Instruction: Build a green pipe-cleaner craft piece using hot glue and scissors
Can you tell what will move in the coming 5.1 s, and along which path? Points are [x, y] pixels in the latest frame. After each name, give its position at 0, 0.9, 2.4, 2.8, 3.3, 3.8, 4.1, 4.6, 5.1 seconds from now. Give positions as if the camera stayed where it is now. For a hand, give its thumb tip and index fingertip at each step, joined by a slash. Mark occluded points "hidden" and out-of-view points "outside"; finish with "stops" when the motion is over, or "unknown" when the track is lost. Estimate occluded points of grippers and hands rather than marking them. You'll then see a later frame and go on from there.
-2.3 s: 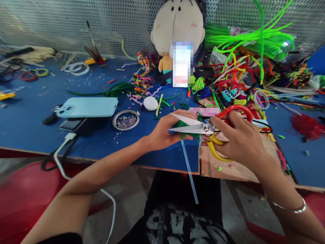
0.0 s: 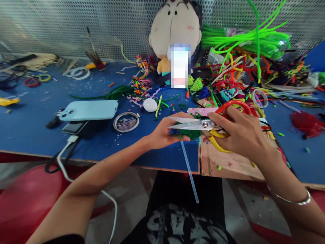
scissors with red and yellow handles: [210, 125] [212, 125] [217, 109] [218, 111] [220, 115] stops
dark green pipe-cleaner craft piece: [188, 131] [188, 131] [187, 126] [187, 117] [195, 125] [196, 130] [197, 131] [196, 135] [214, 143]
left hand: [191, 142]/[197, 126] [190, 145]/[195, 130] [190, 138]/[194, 122] [192, 125]/[188, 108] [190, 126]/[196, 110] [191, 132]/[195, 120] [192, 132]/[194, 122] [194, 137]/[202, 122] [200, 147]/[206, 139]
right hand: [209, 129]/[210, 115] [215, 127]/[211, 116] [219, 112]/[218, 105] [201, 120]/[206, 113] [200, 125]/[209, 115] [197, 133]/[203, 118] [198, 135]/[203, 120] [195, 137]/[198, 123] [208, 147]/[209, 137]

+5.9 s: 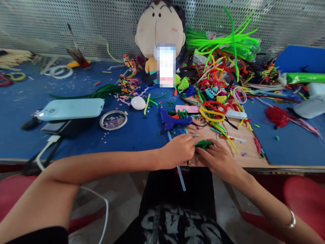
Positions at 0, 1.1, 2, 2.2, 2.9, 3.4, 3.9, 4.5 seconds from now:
left hand: [192, 150]/[188, 152] [191, 154]/[188, 155] [193, 152]/[186, 152] [192, 151]/[187, 152] [196, 144]/[196, 144] [195, 146]/[195, 145] [190, 150]/[194, 147] [196, 144]/[193, 145]
right hand: [201, 154]/[195, 151] [200, 154]/[197, 154] [201, 151]/[195, 149] [203, 151]/[194, 149] [208, 140]/[202, 133] [202, 144]/[199, 141] [200, 141]/[196, 140] [202, 143]/[193, 135]

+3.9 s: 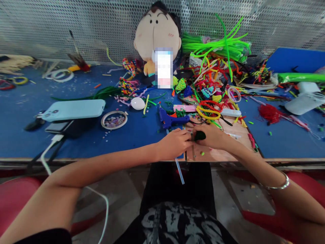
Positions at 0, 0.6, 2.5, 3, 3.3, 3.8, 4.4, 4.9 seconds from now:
dark green pipe-cleaner craft piece: [199, 136] [200, 136] hidden [208, 135] [207, 134] [208, 118] stops
left hand: [188, 146]/[192, 144] [194, 141]/[191, 142] [199, 134]/[198, 138] [199, 135]/[198, 138] [197, 136]/[196, 139] [204, 123]/[199, 128] [199, 123]/[193, 130] [201, 127]/[195, 127]
right hand: [197, 138]/[193, 137] [199, 140]/[190, 132] [205, 138]/[195, 135] [206, 138]/[188, 122] [207, 140]/[190, 121] [208, 122]/[208, 108] [203, 121]/[208, 110] [203, 127]/[212, 112]

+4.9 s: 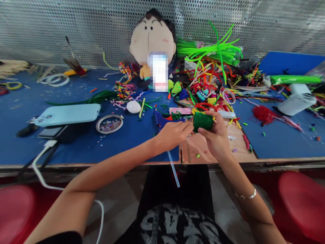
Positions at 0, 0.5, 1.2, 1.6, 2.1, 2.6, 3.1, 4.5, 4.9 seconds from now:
dark green pipe-cleaner craft piece: [203, 122] [198, 137] [197, 140] [197, 141] [194, 141] [197, 140] hidden [193, 135] [191, 133]
left hand: [195, 130]/[190, 130] [193, 140]/[199, 129] [190, 140]/[196, 137] [190, 140]/[195, 139] [188, 140]/[194, 139] [188, 140]/[187, 140] [182, 132]/[176, 134] [182, 138]/[183, 138] [179, 137]/[179, 137]
right hand: [197, 129]/[205, 114] [196, 142]/[197, 128] [197, 146]/[193, 132] [196, 146]/[193, 131] [195, 146]/[190, 132] [201, 143]/[187, 127] [193, 138]/[178, 125] [199, 143]/[181, 128] [197, 141]/[179, 127]

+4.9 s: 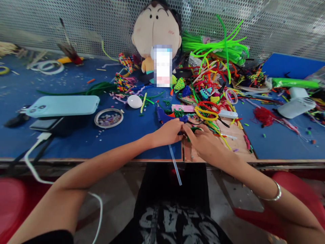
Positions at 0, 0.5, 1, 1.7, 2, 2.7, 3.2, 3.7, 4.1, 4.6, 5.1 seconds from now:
scissors with red and yellow handles: [198, 108] [198, 108] [198, 108] [198, 108] [198, 108] [198, 108] [199, 108] [200, 107] [204, 95] [204, 102] [200, 105]
dark green pipe-cleaner craft piece: [194, 131] [190, 134] [190, 136] [192, 110] [184, 101] [185, 105] [184, 110] [179, 106] [177, 103] stops
left hand: [182, 135]/[181, 135] [179, 132]/[184, 135] [178, 127]/[186, 130] [185, 108]/[187, 104] [182, 104]/[181, 94] [183, 113]/[186, 100] [185, 116]/[189, 104] [182, 112]/[184, 98] [180, 108]/[181, 96] [180, 105]/[178, 95] [180, 107]/[181, 97]
right hand: [200, 140]/[182, 125] [189, 142]/[179, 138] [185, 145]/[178, 145] [192, 110]/[195, 99] [187, 107]/[187, 90] [189, 110]/[189, 101] [193, 106]/[190, 111] [208, 111]/[202, 105] [209, 102]/[207, 87] [199, 108]/[197, 94] [198, 109]/[194, 98]

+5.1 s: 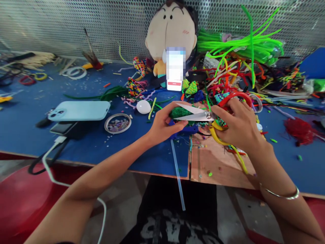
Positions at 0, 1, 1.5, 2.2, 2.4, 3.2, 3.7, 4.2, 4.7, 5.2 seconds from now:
dark green pipe-cleaner craft piece: [182, 115] [183, 117] [183, 118] [185, 121] [184, 119] [183, 120] stops
left hand: [189, 121]/[190, 109] [190, 125]/[193, 113] [190, 127]/[194, 115] [191, 130]/[194, 118] [191, 128]/[195, 114] [190, 129]/[193, 116] stops

